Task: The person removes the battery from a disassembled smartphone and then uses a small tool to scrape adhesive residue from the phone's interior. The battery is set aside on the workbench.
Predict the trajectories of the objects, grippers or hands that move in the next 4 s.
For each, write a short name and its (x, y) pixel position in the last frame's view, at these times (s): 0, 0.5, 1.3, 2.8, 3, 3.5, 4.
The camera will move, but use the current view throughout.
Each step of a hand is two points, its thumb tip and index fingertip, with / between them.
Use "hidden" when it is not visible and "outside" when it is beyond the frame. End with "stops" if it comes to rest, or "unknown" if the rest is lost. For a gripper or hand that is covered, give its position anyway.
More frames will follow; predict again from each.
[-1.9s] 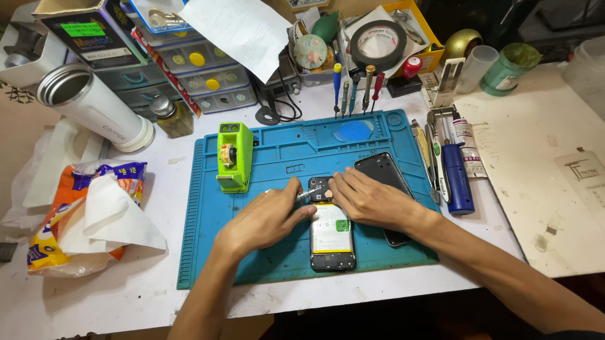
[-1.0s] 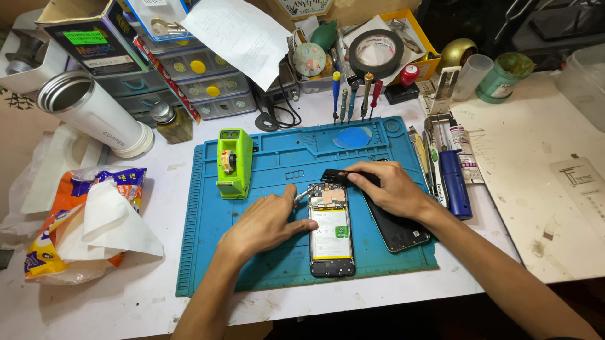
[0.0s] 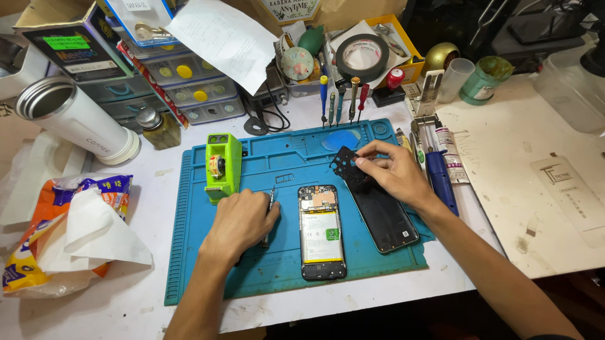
opened smartphone body: (321, 232) (321, 232) (321, 232) (321, 231) (321, 231) (322, 230) (323, 218)
small black motherboard cover: (349, 166) (363, 175) (361, 179) hidden hidden hidden hidden
silver precision screwdriver: (269, 212) (269, 212) (270, 211) hidden hidden (266, 237) (266, 237)
left hand: (276, 203)/(261, 216) (276, 203)/(263, 214) (276, 203)/(264, 211) (293, 201)/(298, 189) (300, 195)/(298, 188) (301, 188)/(302, 181) (296, 181)/(298, 170)
right hand: (358, 163)/(354, 156) (371, 157)/(363, 159) (364, 168)/(361, 161) (338, 254)/(317, 181) (339, 254)/(317, 179) (341, 247)/(320, 169) (334, 218)/(328, 175)

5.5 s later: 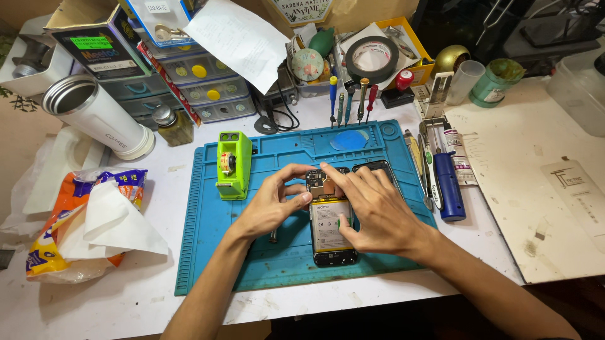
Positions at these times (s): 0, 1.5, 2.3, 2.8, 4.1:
opened smartphone body: (331, 218) (330, 219) (331, 218) (331, 218) (325, 207)
right hand: (347, 219)/(322, 164) (350, 218)/(331, 154) (332, 219)/(332, 149) (335, 219)/(334, 151) (350, 220)/(352, 210)

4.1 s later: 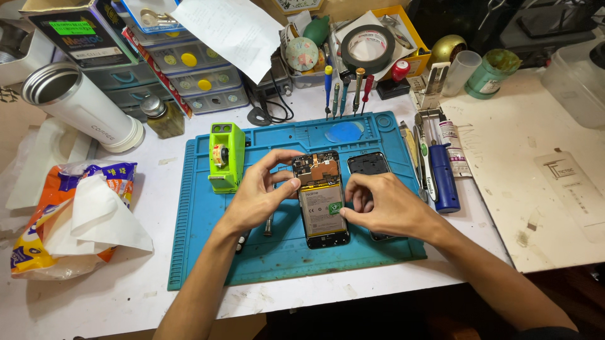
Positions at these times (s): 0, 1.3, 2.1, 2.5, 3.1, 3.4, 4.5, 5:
opened smartphone body: (321, 200) (321, 200) (319, 201) (320, 201) (320, 202) (322, 200) (336, 183) (335, 186)
phone battery with green pull tab: (323, 209) (323, 210) (321, 210) (322, 210) (322, 211) (324, 210) (333, 187) (332, 189)
left hand: (298, 182)/(302, 155) (297, 182)/(302, 155) (296, 182)/(301, 155) (297, 182)/(303, 155) (298, 182)/(303, 155) (298, 182)/(303, 155) (344, 207)/(337, 203) (344, 207)/(336, 218)
right hand: (346, 213)/(348, 203) (344, 207)/(347, 210) (346, 204)/(342, 209) (344, 209)/(338, 207) (343, 214)/(345, 211) (350, 200)/(349, 175) (349, 212)/(340, 181) (349, 216)/(340, 178)

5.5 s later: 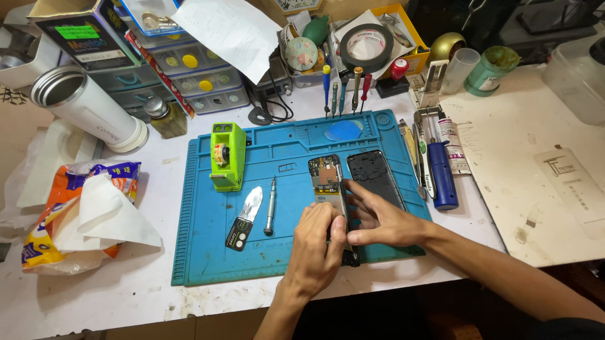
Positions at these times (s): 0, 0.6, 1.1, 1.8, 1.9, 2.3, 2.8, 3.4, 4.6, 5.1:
opened smartphone body: (332, 206) (342, 216) (339, 214) (357, 191) (357, 192) (359, 186) (356, 184) (346, 184) (348, 210) (346, 211)
phone battery with green pull tab: (329, 202) (340, 213) (338, 216) (346, 198) (345, 198) (347, 190) (345, 192) (340, 197) (345, 209) (344, 210)
left hand: (341, 219)/(339, 233) (349, 227)/(344, 245) (342, 225)/(338, 242) (339, 226)/(337, 225) (337, 223)/(335, 224) (330, 221)/(329, 212) (341, 222)/(338, 211) (354, 225)/(351, 217) (358, 220)/(346, 240) (356, 219)/(344, 239)
right hand: (351, 238)/(338, 178) (355, 249)/(335, 225) (358, 246)/(329, 213) (354, 232)/(354, 174) (350, 231)/(352, 174) (351, 220)/(359, 166) (354, 219)/(350, 154) (355, 201)/(325, 187) (362, 222)/(350, 223) (363, 224)/(346, 218)

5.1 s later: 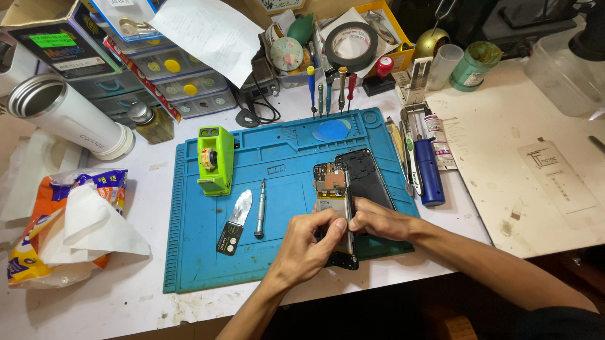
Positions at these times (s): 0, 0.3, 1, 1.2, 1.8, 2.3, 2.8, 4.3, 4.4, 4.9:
phone battery with green pull tab: (332, 211) (332, 212) (334, 213) (334, 213) (334, 213) (334, 208) (335, 214) (337, 219) stops
left hand: (342, 220)/(332, 241) (343, 223)/(335, 242) (343, 223)/(329, 244) (343, 223)/(329, 245) (343, 225)/(329, 244) (356, 235)/(334, 237) (349, 229)/(339, 245) (349, 234)/(336, 250) stops
right hand: (351, 224)/(335, 218) (352, 226)/(321, 220) (351, 226)/(342, 233) (353, 227)/(315, 214) (354, 227)/(317, 208) (354, 223)/(359, 226) (348, 228)/(317, 196) (355, 227)/(315, 192) (355, 229)/(315, 192) (360, 232)/(312, 191)

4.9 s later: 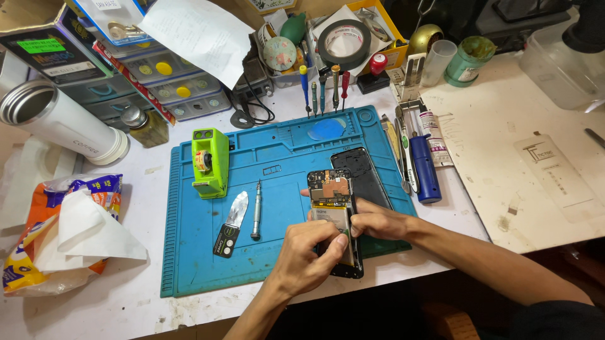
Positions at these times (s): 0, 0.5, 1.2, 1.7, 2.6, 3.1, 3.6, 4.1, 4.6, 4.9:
opened smartphone body: (334, 220) (335, 222) (341, 216) (350, 208) (348, 210) (351, 208) (358, 200) (352, 204) (346, 209) (346, 210)
phone battery with green pull tab: (333, 223) (333, 227) (320, 232) (305, 219) (311, 215) (311, 214) (286, 218) (287, 222) (273, 206) (273, 206)
left hand: (343, 236)/(332, 252) (343, 238)/(331, 255) (302, 235)/(300, 257) (277, 217)/(278, 237) (321, 217)/(310, 196) (303, 213)/(310, 200) (274, 209)/(273, 202) (279, 209)/(263, 217) (338, 208)/(313, 212) (325, 207)/(315, 216)
right hand: (355, 232)/(306, 192) (354, 226)/(308, 189) (363, 224)/(313, 181) (370, 211)/(360, 207) (357, 218)/(325, 174) (359, 214)/(314, 166) (370, 207)/(320, 159) (369, 214)/(317, 162) (357, 222)/(355, 206) (357, 224)/(357, 204)

